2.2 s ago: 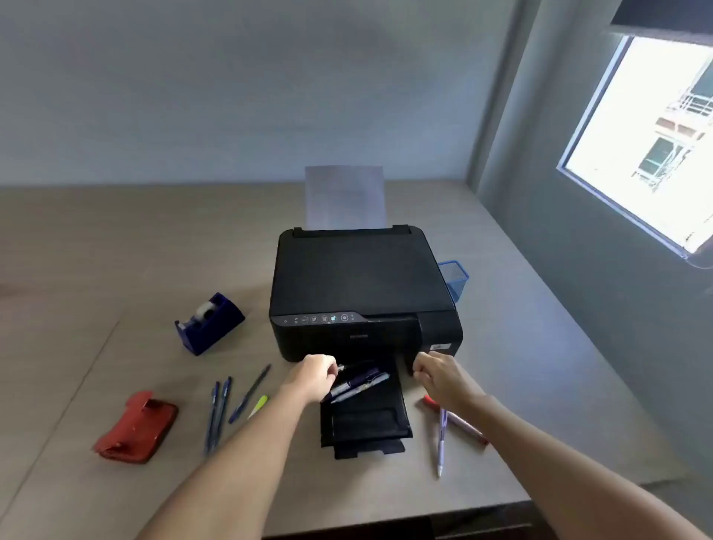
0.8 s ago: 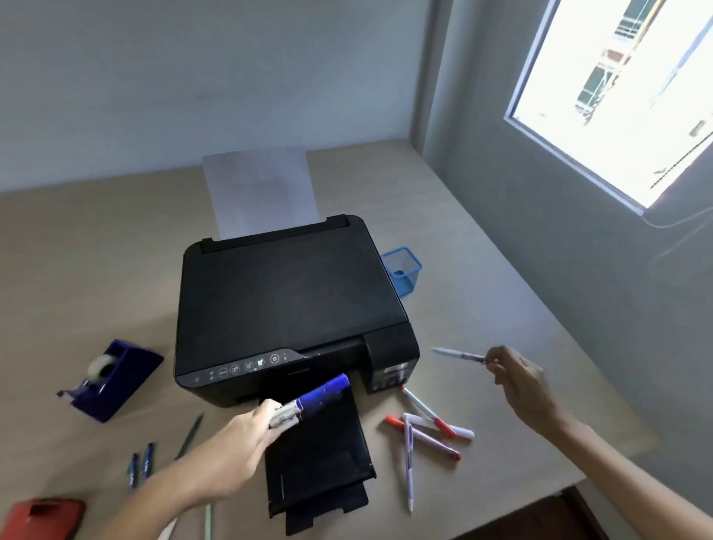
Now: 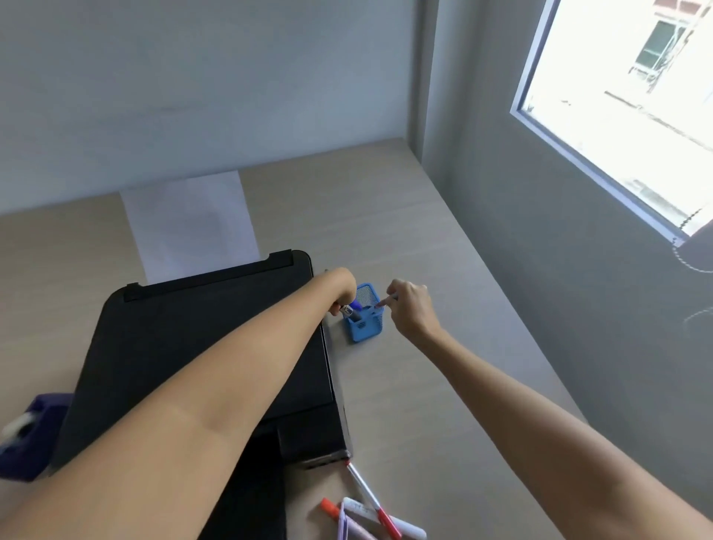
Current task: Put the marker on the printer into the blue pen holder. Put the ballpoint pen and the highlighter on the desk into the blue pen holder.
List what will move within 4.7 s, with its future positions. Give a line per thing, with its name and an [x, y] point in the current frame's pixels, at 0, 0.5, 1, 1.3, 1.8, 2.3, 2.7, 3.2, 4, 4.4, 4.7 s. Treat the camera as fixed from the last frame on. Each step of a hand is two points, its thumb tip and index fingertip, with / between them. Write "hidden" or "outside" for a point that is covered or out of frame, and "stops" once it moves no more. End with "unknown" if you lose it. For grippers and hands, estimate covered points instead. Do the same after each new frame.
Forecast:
red-capped pen and white marker: [377, 510] [377, 510] [378, 494] [383, 503] [448, 410] [424, 279] [376, 274] [368, 292] [367, 282] stops
orange marker and purple pen: [346, 523] [346, 523] [346, 523] [357, 528] [369, 539] [332, 266] [342, 267] [353, 298] [360, 291] stops
left hand: [344, 301]/[336, 308] [349, 318]/[344, 301] outside/[316, 524] [335, 537]/[337, 513] outside [344, 269]/[351, 271] [352, 276]/[354, 264] [366, 262]/[356, 270] [92, 318]/[117, 312] outside outside
right hand: [398, 297]/[392, 298] [397, 345]/[394, 343] [374, 487]/[382, 495] [391, 527]/[395, 507] [447, 432]/[454, 445] [411, 277]/[408, 281] [368, 272]/[364, 276] [380, 260]/[375, 275] [225, 255]/[226, 268] outside outside

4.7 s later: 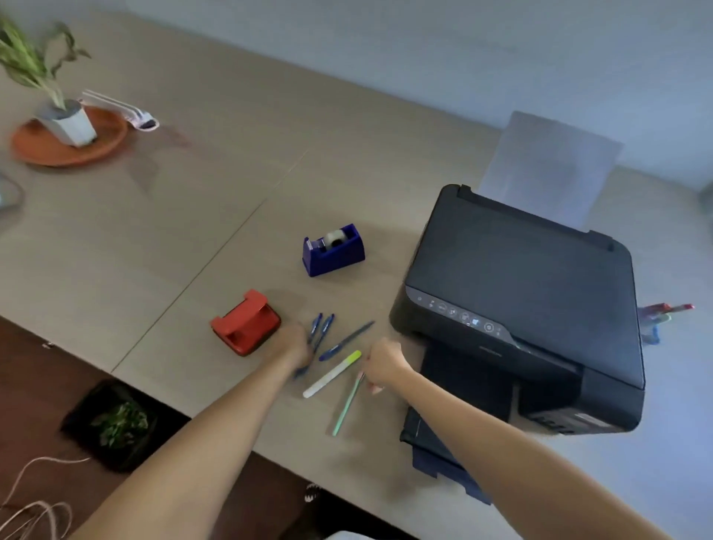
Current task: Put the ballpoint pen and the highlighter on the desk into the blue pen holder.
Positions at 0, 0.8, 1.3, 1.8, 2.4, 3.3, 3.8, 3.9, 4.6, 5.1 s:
bunch of blue ballpoint pens: [321, 338] [324, 326] [347, 317] [334, 305] [681, 247] [642, 294] [656, 318] stops
yellow highlighter and green pen: [340, 387] [348, 374] [377, 382] [477, 321] outside [696, 327] [677, 320] stops
blue mesh pen holder: [648, 328] [648, 328] [648, 328] [648, 328] [648, 328] [648, 328] [648, 328] [656, 346] [642, 329] [640, 322]
left hand: [301, 353]/[299, 356] [308, 337]/[309, 335] [352, 338]/[339, 326] [331, 320]/[326, 323] [679, 256]/[706, 251] [650, 303]/[648, 304] [691, 283]/[680, 312] [664, 292]/[672, 314] [630, 274]/[637, 302] [697, 236]/[665, 250]
right hand: [363, 376]/[364, 378] [350, 352]/[356, 364] [376, 361]/[372, 374] [471, 301]/[472, 329] outside [687, 324]/[692, 340] [701, 337]/[680, 337] [697, 343]/[676, 342] [683, 315]/[656, 317] outside

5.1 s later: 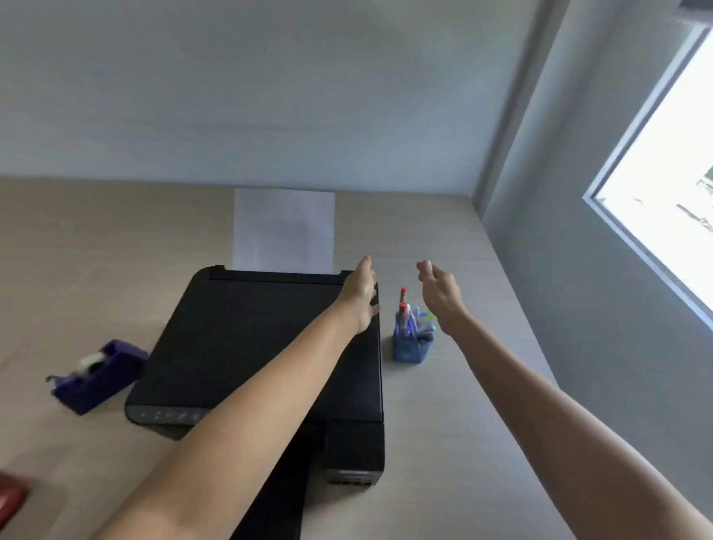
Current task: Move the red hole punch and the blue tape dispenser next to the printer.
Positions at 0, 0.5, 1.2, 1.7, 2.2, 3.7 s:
red hole punch: [10, 497] [10, 497] [39, 510] [6, 470] [230, 340] [402, 381]
blue tape dispenser: [98, 376] [98, 376] [86, 385] [57, 368] [281, 244] [457, 351]
left hand: [368, 260]/[371, 273] [32, 359]/[56, 365] outside outside [179, 351]/[191, 333] [421, 383]/[409, 354]
right hand: [426, 264]/[419, 280] [136, 294]/[138, 314] [103, 391]/[103, 358] [53, 380]/[66, 353] [291, 254]/[314, 238] [446, 354]/[473, 360]

